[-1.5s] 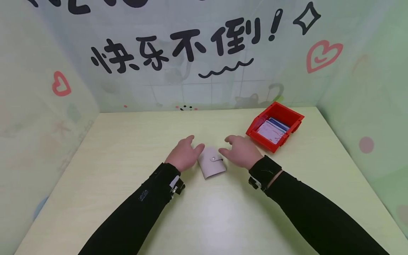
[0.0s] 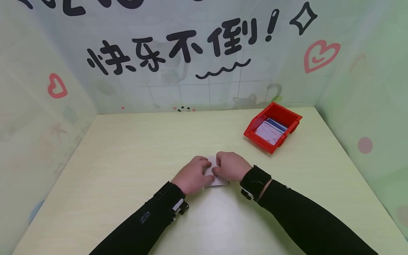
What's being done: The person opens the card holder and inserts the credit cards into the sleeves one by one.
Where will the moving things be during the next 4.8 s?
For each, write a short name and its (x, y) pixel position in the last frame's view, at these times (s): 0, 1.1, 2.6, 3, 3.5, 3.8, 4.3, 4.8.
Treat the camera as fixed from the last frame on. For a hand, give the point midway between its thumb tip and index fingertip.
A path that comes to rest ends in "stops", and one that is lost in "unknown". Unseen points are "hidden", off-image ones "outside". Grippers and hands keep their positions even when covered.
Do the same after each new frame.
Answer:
pale pink card holder: (215, 171) (217, 171) (208, 166) stops
left hand: (209, 169) (213, 177) (191, 156) (191, 162) (192, 166) (193, 166) (201, 168) (206, 167)
right hand: (214, 167) (219, 164) (225, 160) (222, 158) (221, 160) (221, 159) (219, 158) (215, 158)

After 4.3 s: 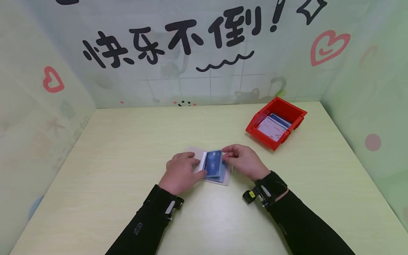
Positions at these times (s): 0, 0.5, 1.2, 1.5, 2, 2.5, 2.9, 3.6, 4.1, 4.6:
left hand: (201, 165) (206, 164) (205, 163) (205, 161) (203, 160) (201, 158) (198, 153) (198, 155) (193, 157) (194, 164)
right hand: (220, 155) (216, 154) (213, 155) (213, 156) (212, 157) (211, 157) (211, 159) (213, 160) (221, 163) (220, 164)

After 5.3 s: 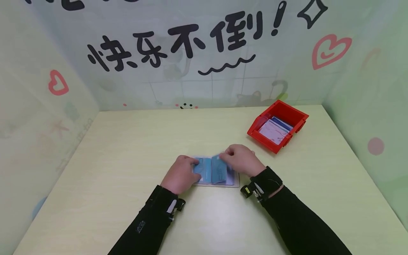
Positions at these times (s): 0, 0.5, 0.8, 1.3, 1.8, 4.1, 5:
pink floral credit card: (273, 132) (273, 132) (273, 132) (273, 132) (273, 132) (266, 129) (250, 138)
left hand: (197, 168) (198, 161) (200, 161) (197, 166) (193, 167) (195, 156) (199, 153)
right hand: (219, 157) (213, 160) (211, 166) (210, 170) (210, 171) (269, 133) (248, 135)

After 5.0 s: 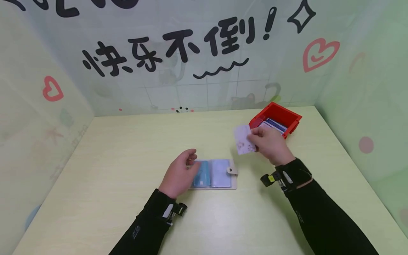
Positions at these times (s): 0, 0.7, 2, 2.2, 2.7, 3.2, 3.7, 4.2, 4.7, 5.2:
pink floral credit card: (245, 140) (205, 166) (206, 172) (205, 171) (208, 170) (208, 170) (211, 170) (215, 171) (219, 171) (220, 171)
left hand: (196, 155) (198, 158) (198, 163) (198, 163) (201, 162) (201, 162) (204, 165) (206, 166) (210, 167) (211, 167)
right hand: (243, 136) (219, 163) (222, 168) stops

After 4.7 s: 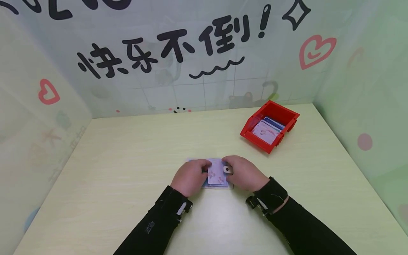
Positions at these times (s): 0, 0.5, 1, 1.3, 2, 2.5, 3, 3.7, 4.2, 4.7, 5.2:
pink floral credit card: (215, 171) (216, 171) (218, 169) (218, 171) (221, 167) (217, 166) (213, 165) (205, 169) stops
left hand: (207, 167) (208, 167) (210, 167) (210, 167) (198, 167) (196, 166) (195, 163) (194, 162) (195, 162) (192, 160) (191, 157)
right hand: (221, 167) (218, 167) (219, 163) (218, 165) (220, 157) (213, 160) (208, 163) (206, 175) (206, 175) (239, 140) (260, 137)

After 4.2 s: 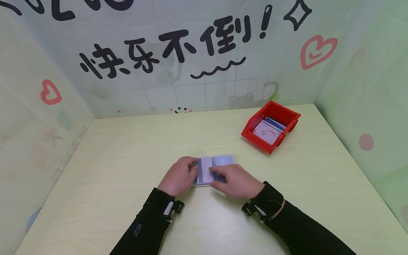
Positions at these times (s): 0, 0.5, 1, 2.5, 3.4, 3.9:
pink floral credit card: (266, 132) (266, 132) (260, 129) (259, 129) (245, 139) (223, 161)
right hand: (207, 175) (240, 140) (261, 137) (261, 135) (245, 132) (224, 153)

